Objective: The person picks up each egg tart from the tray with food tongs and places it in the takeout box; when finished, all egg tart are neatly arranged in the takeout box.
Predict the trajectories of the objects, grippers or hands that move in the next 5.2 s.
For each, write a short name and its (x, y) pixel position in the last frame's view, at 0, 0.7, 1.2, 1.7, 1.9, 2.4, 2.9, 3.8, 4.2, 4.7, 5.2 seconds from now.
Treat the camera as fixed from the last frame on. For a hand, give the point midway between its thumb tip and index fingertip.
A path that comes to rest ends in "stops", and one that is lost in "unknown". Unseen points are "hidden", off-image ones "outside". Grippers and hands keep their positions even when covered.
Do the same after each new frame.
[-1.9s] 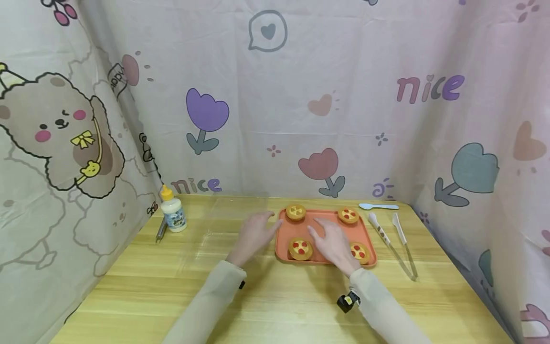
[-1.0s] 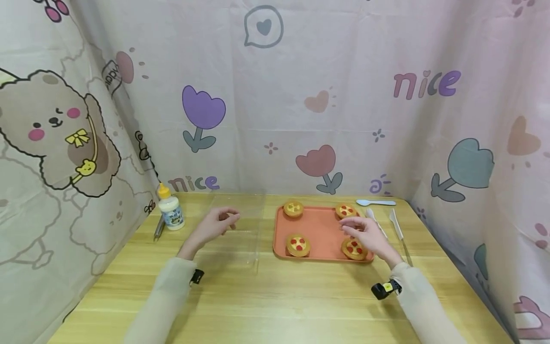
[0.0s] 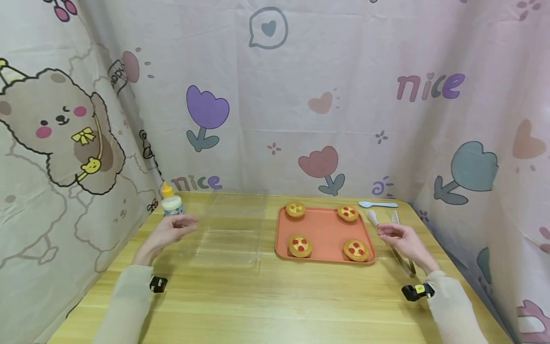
white-tipped metal food tongs: (379, 229) (379, 229) (391, 240) (391, 240) (392, 239) (396, 236) (401, 232) (396, 242) (397, 255) (399, 265) (397, 261)
left hand: (189, 226) (181, 234) stops
right hand: (377, 234) (395, 253) (393, 257) (395, 254) (399, 253) (403, 251) (407, 250) (406, 244) (409, 251) (409, 259) (407, 256)

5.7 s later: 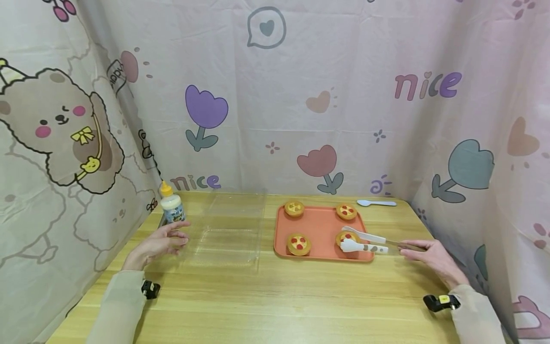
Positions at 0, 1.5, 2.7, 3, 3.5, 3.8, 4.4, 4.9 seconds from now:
white-tipped metal food tongs: (384, 249) (346, 231) (303, 223) (294, 224) (280, 225) (271, 224) (258, 226) (247, 229)
egg tart with red topping: (346, 240) (311, 221) (270, 214) (262, 214) (250, 217) (243, 216) (230, 221) (221, 224)
right hand: (399, 249) (359, 232) (313, 223) (304, 223) (290, 224) (281, 222) (266, 224) (256, 226)

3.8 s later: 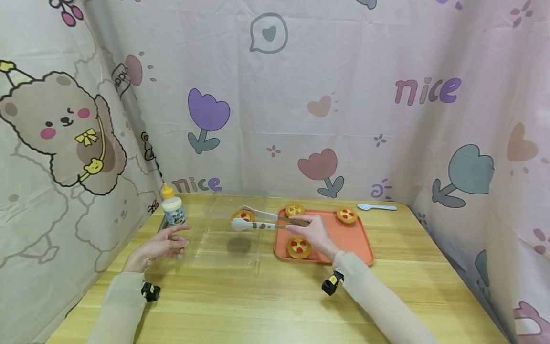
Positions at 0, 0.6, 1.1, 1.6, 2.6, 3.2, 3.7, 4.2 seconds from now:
white-tipped metal food tongs: (272, 226) (258, 228) (247, 231) (241, 234) (237, 238) (242, 235) stops
egg tart with red topping: (243, 218) (230, 223) (221, 226) (216, 229) (212, 233) stops
right hand: (281, 224) (267, 226) (256, 228) (249, 229) (243, 232) (249, 230) stops

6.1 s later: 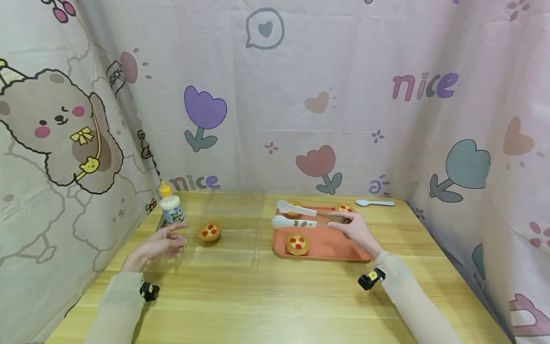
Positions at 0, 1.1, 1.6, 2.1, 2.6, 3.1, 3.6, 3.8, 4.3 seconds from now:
white-tipped metal food tongs: (313, 225) (332, 244) (330, 245) (329, 243) (326, 238) (319, 232) (315, 229) (312, 228) (300, 230)
egg tart with red topping: (297, 245) (297, 245) (296, 242) (295, 241) (292, 234) (287, 226) (282, 223) (278, 221) (266, 223)
right hand: (324, 221) (342, 238) (339, 240) (339, 240) (337, 235) (330, 229) (326, 227) (323, 226) (311, 227)

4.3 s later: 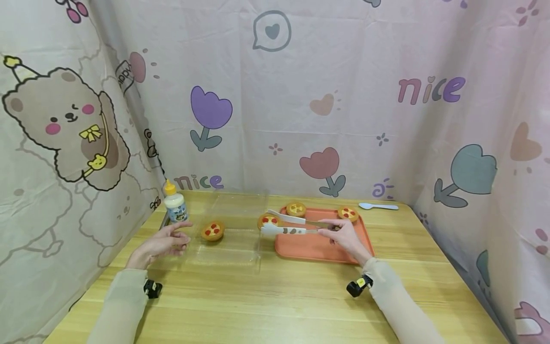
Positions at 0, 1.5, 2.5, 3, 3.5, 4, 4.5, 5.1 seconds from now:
white-tipped metal food tongs: (302, 231) (264, 239) (252, 244) (256, 241) (260, 241) (256, 242) (262, 238) (282, 233)
egg tart with red topping: (269, 223) (233, 237) (223, 244) (224, 245) (222, 247) stops
right hand: (313, 228) (274, 234) (259, 237) (264, 233) (266, 233) (264, 235) (269, 231) (290, 227)

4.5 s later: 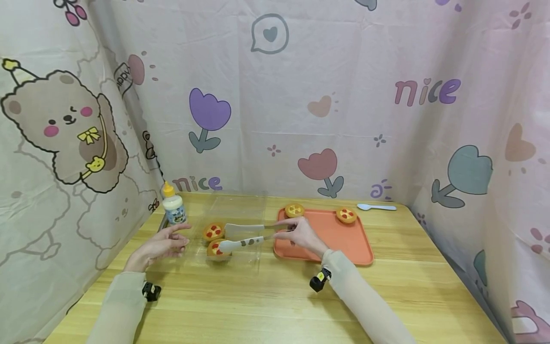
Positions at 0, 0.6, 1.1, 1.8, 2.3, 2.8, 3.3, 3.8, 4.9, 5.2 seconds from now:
white-tipped metal food tongs: (260, 239) (280, 234) (301, 230) (336, 226) (354, 225) (368, 226) (372, 226) (370, 228) (368, 228) (359, 228)
egg tart with red topping: (345, 216) (345, 216) (345, 216) (345, 216) (345, 216) (345, 216) (345, 216) (348, 215) (342, 215) (332, 215)
right hand: (268, 232) (289, 228) (311, 226) (349, 224) (369, 226) (382, 228) (386, 228) (385, 230) (383, 230) (375, 230)

